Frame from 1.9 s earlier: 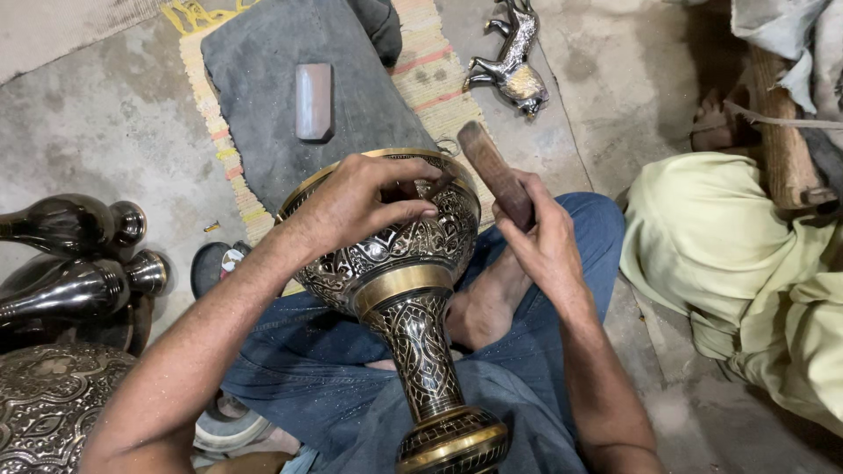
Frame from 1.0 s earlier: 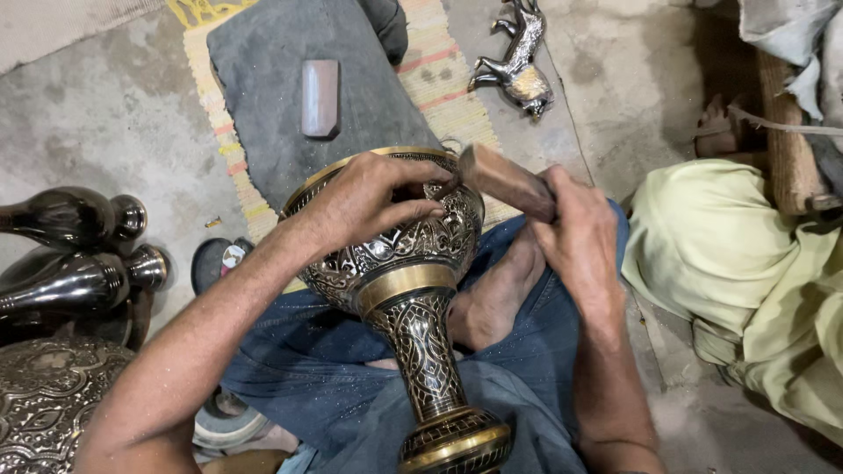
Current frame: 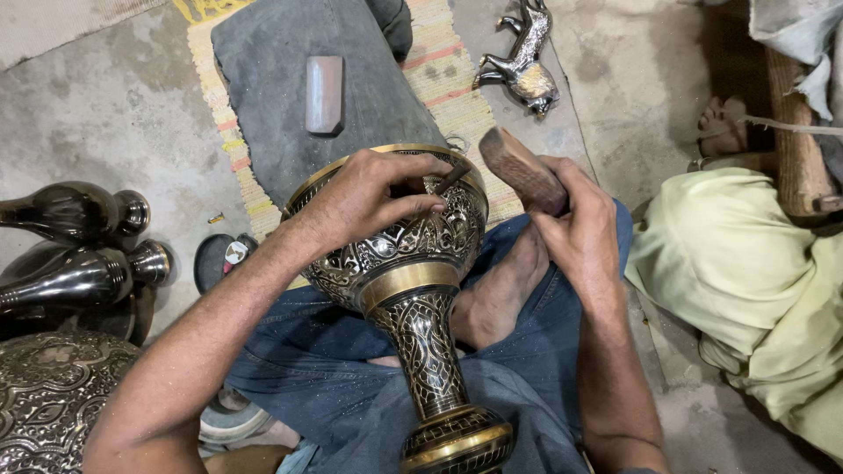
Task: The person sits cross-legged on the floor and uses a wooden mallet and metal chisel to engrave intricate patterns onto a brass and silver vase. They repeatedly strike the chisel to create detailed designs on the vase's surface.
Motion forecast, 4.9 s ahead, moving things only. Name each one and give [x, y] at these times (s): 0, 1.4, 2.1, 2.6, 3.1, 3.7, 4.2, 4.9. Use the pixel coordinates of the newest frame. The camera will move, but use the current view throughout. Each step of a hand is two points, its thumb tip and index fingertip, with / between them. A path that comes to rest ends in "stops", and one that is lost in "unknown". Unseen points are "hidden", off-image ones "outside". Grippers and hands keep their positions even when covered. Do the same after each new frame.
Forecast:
wooden mallet: [527, 174] [536, 161] [549, 150] [551, 151] [511, 175] [543, 154] [508, 173] [505, 171]
right hand: [535, 205]/[541, 163] [526, 189]/[550, 180] [523, 192]/[543, 170] [525, 179]/[549, 170] [531, 201]/[540, 176] [521, 184]/[543, 166] [529, 202]/[542, 171] [526, 194]/[532, 171]

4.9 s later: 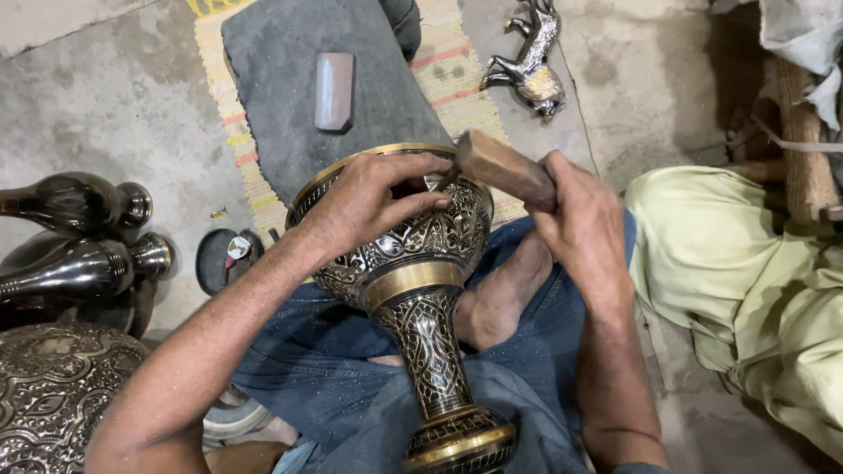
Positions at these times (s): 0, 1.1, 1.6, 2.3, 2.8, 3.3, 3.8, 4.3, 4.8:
wooden mallet: [512, 172] [510, 166] [560, 131] [571, 125] [516, 161] [533, 146] [539, 134] [506, 161] [502, 157]
right hand: [533, 196]/[540, 173] [530, 192]/[542, 172] [527, 179]/[548, 156] [529, 174]/[542, 143] [532, 186]/[550, 166] [521, 182]/[539, 142] [521, 173]/[543, 134] [536, 189]/[543, 160] [525, 179]/[536, 155]

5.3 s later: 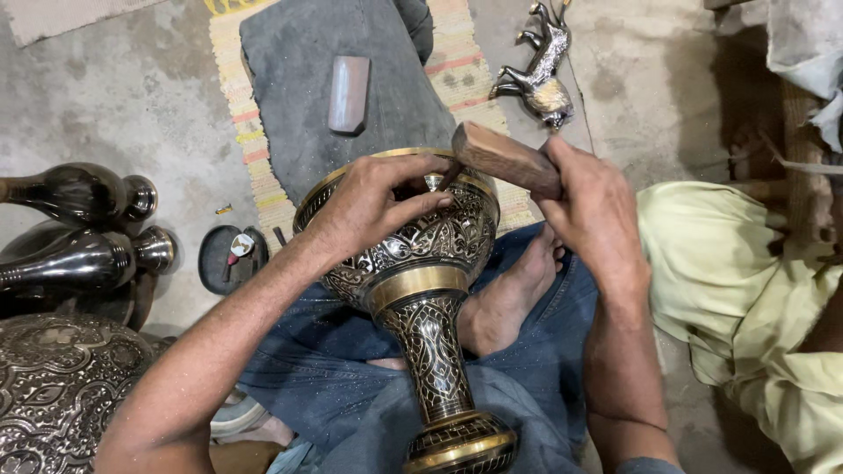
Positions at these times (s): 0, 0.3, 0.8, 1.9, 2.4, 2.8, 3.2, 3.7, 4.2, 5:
wooden mallet: [512, 161] [517, 164] [526, 145] [484, 126] [536, 78] [493, 133] [490, 135] [523, 100] [483, 133] [506, 92]
small metal chisel: [449, 176] [447, 180] [449, 174] [429, 153] [433, 160] [432, 169] [430, 173] [432, 159] [429, 169] [429, 161]
left hand: [444, 203]/[447, 167] [445, 205]/[446, 168] [443, 205]/[444, 167] [432, 189]/[425, 153] [434, 194]/[428, 152] [433, 195]/[429, 155] [434, 196]/[426, 156] [434, 194]/[428, 154] [431, 195]/[425, 161] [432, 197]/[423, 159]
right hand: [540, 188]/[542, 163] [538, 188]/[547, 154] [533, 179]/[546, 145] [498, 160]/[496, 121] [499, 131]/[512, 98] [508, 138]/[518, 112] [512, 147]/[517, 117] [502, 134]/[515, 103] [518, 144]/[517, 111] [517, 141]/[517, 107]

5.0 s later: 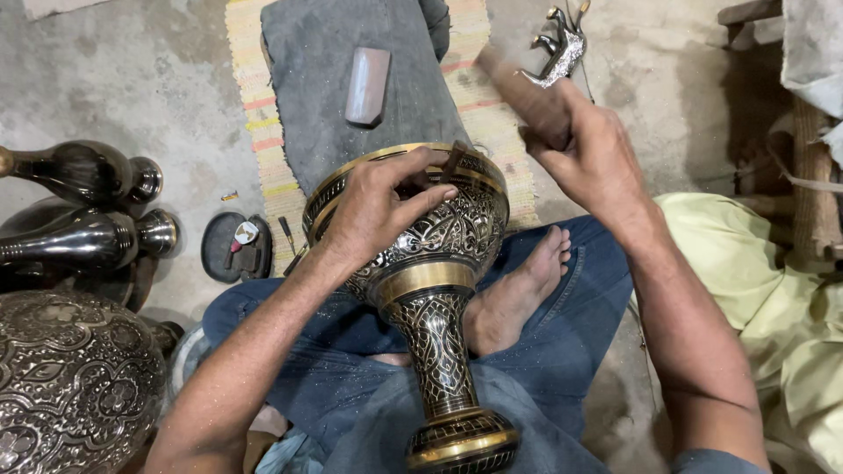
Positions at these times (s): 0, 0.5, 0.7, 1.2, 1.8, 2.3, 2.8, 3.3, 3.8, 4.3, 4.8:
wooden mallet: [529, 101] [535, 92] [528, 106] [529, 90] [493, 130] [500, 134] [496, 130] [502, 115] [490, 131] [503, 112] [488, 126]
left hand: [453, 198]/[445, 161] [453, 193]/[447, 157] [451, 194]/[448, 158] [450, 192]/[444, 155] [451, 191]/[442, 158] [449, 190]/[439, 151] [448, 190]/[439, 154] [446, 189]/[436, 150] [443, 192]/[432, 155] stops
right hand: [537, 149]/[540, 117] [531, 147]/[532, 104] [532, 148]/[539, 116] [530, 140]/[549, 118] [516, 148]/[524, 104] [522, 150]/[532, 127] [532, 147]/[536, 111] [518, 142]/[534, 120] [521, 146]/[524, 118] [507, 139]/[520, 95] [527, 147]/[524, 113]

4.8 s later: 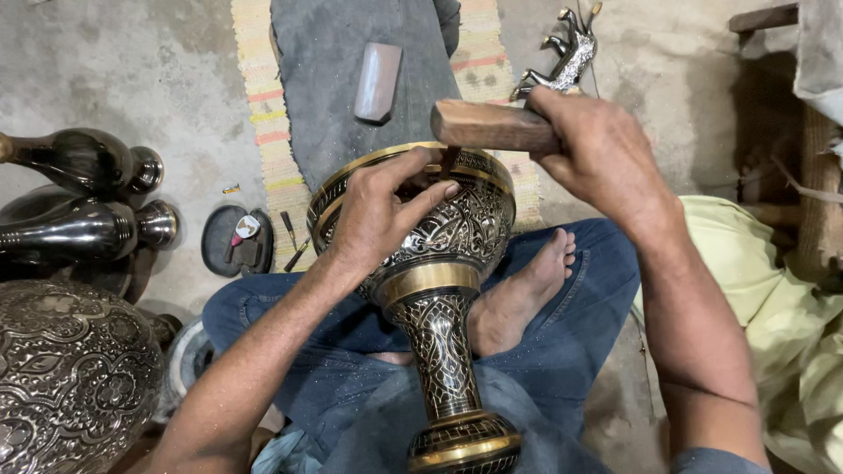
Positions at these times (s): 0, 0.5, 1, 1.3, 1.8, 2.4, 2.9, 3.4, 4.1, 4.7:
large engraved brass and silver vase: [429, 275] [429, 275] [429, 275] [429, 275] [429, 275] [429, 275] [429, 275] [429, 275] [429, 275] [413, 297]
wooden mallet: [499, 126] [501, 125] [508, 125] [522, 87] [530, 70] [495, 122] [498, 116] [494, 124] [513, 122] [533, 345]
small metal chisel: [448, 162] [448, 159] [445, 164] [444, 150] [444, 154] [442, 152] [438, 156] [439, 163] [375, 187] [281, 241]
left hand: [451, 190]/[440, 155] [450, 186]/[438, 151] [448, 189]/[436, 155] [447, 186]/[439, 152] [448, 188]/[434, 153] [443, 186]/[432, 156] [446, 187]/[434, 152] [445, 186]/[435, 152] [401, 182]/[390, 156] [289, 250]/[299, 242]
right hand: [537, 148]/[536, 114] [532, 140]/[535, 113] [540, 149]/[544, 111] [529, 132]/[541, 96] [532, 137]/[535, 111] [523, 139]/[533, 103] [524, 141]/[533, 100] [536, 144]/[533, 101] [531, 158]/[543, 115] [497, 214]/[518, 175]

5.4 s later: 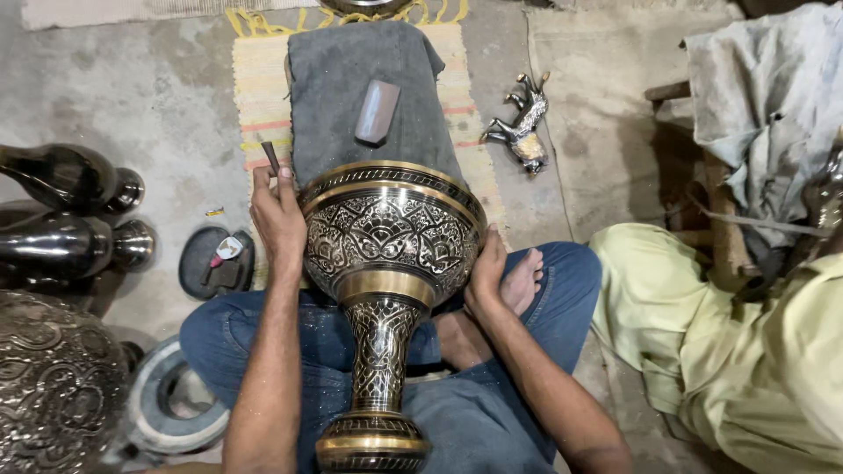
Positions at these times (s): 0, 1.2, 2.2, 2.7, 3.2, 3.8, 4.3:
wooden mallet: hidden hidden [487, 329] [530, 270] [482, 202] [490, 166] [508, 159]
small metal chisel: [273, 161] [303, 300] [382, 206] [400, 192] [416, 174] [435, 181] [436, 182]
left hand: [283, 167]/[281, 172] [298, 299]/[308, 290] [395, 221]/[389, 194] [412, 215]/[406, 191] [423, 199]/[416, 166] [434, 209]/[431, 175] [435, 208]/[432, 177]
right hand: [494, 226]/[477, 222] [479, 216]/[480, 228] [491, 353]/[511, 324] [521, 291]/[539, 271] [493, 240]/[505, 200] [505, 201]/[513, 158] [514, 178]/[529, 155]

